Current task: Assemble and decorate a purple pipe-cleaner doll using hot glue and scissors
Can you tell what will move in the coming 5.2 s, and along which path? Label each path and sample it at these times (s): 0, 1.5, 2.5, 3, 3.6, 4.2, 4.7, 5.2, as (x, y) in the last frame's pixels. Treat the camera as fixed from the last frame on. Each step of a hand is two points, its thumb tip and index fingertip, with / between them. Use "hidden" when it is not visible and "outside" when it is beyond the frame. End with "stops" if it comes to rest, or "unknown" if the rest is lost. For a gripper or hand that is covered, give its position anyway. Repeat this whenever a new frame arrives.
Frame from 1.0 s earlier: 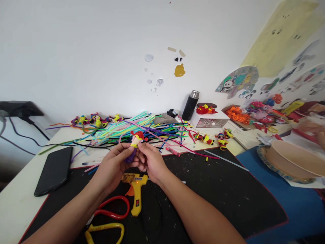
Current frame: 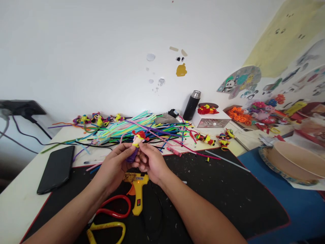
left hand: (139, 148)/(135, 148) (138, 148)/(137, 143) (139, 152)/(131, 138) (134, 142)/(132, 144) (133, 142)/(132, 146) stops
right hand: (139, 140)/(141, 153) (138, 143)/(141, 150) (136, 146)/(138, 150) (136, 146)/(137, 148) (135, 147)/(136, 149) stops

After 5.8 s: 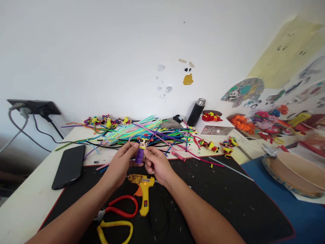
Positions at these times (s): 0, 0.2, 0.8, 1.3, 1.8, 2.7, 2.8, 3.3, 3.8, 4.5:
left hand: (141, 143)/(140, 149) (142, 144)/(140, 150) (148, 152)/(143, 147) (147, 152)/(140, 151) (129, 143)/(133, 143) (138, 145)/(132, 156) (142, 152)/(136, 163) (146, 155)/(141, 162) stops

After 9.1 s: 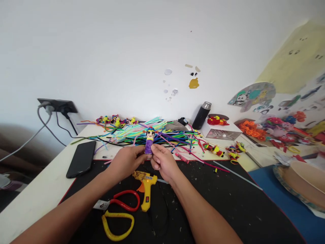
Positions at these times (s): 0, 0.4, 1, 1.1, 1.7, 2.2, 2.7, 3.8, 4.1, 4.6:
purple pipe-cleaner doll: (149, 142) (148, 143) (148, 143) (148, 142) (148, 143) (147, 141) (145, 146) (141, 149) stops
left hand: (148, 155)/(143, 161) (146, 153)/(144, 160) (148, 155)/(141, 162) (147, 154)/(141, 161) (148, 151)/(143, 163) (151, 149)/(143, 160) (135, 134)/(138, 142) (137, 136)/(131, 145) stops
right hand: (152, 145)/(149, 149) (150, 147)/(147, 149) (149, 147)/(147, 150) (149, 147)/(147, 150) (148, 147)/(146, 149) (147, 149)/(145, 148) (144, 153)/(143, 152) (140, 157)/(141, 157) stops

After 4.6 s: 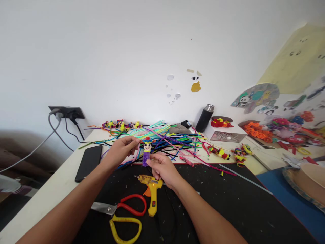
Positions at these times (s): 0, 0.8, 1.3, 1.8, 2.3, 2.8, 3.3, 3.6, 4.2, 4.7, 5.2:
purple pipe-cleaner doll: (147, 152) (146, 153) (146, 153) (144, 156) stops
left hand: (142, 140)/(137, 148) (142, 139)/(137, 147) (141, 138)/(139, 141) (143, 142)/(143, 143) (144, 144)/(146, 144) (143, 144)/(145, 145) stops
right hand: (146, 160)/(147, 161) (145, 161)/(147, 161) (145, 161)/(147, 162) (142, 164)/(144, 164) (141, 165)/(143, 165) (141, 166)/(143, 165) (140, 167)/(143, 168) stops

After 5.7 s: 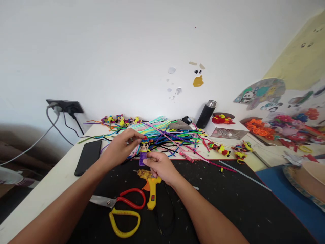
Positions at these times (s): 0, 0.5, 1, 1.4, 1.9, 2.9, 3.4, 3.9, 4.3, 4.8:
purple pipe-cleaner doll: (144, 152) (143, 153) (142, 153) (142, 154) (142, 154) (142, 154) (143, 154) (144, 152) (143, 153) (152, 145)
left hand: (141, 138)/(142, 139) (143, 140)/(141, 142) (144, 141)/(139, 143) (143, 143)/(139, 145) (143, 143)/(139, 146) (143, 143)/(139, 146) (144, 143)/(140, 143) (141, 139)/(137, 137) (143, 141)/(139, 137) (147, 150)/(147, 151)
right hand: (141, 161)/(143, 160) (140, 161)/(142, 162) (141, 162)/(142, 164) (141, 163)/(142, 165) (141, 163)/(141, 165) (141, 164)/(142, 166) (141, 162)/(142, 164) (141, 161)/(144, 161) (141, 162)/(143, 162) (150, 151)/(149, 152)

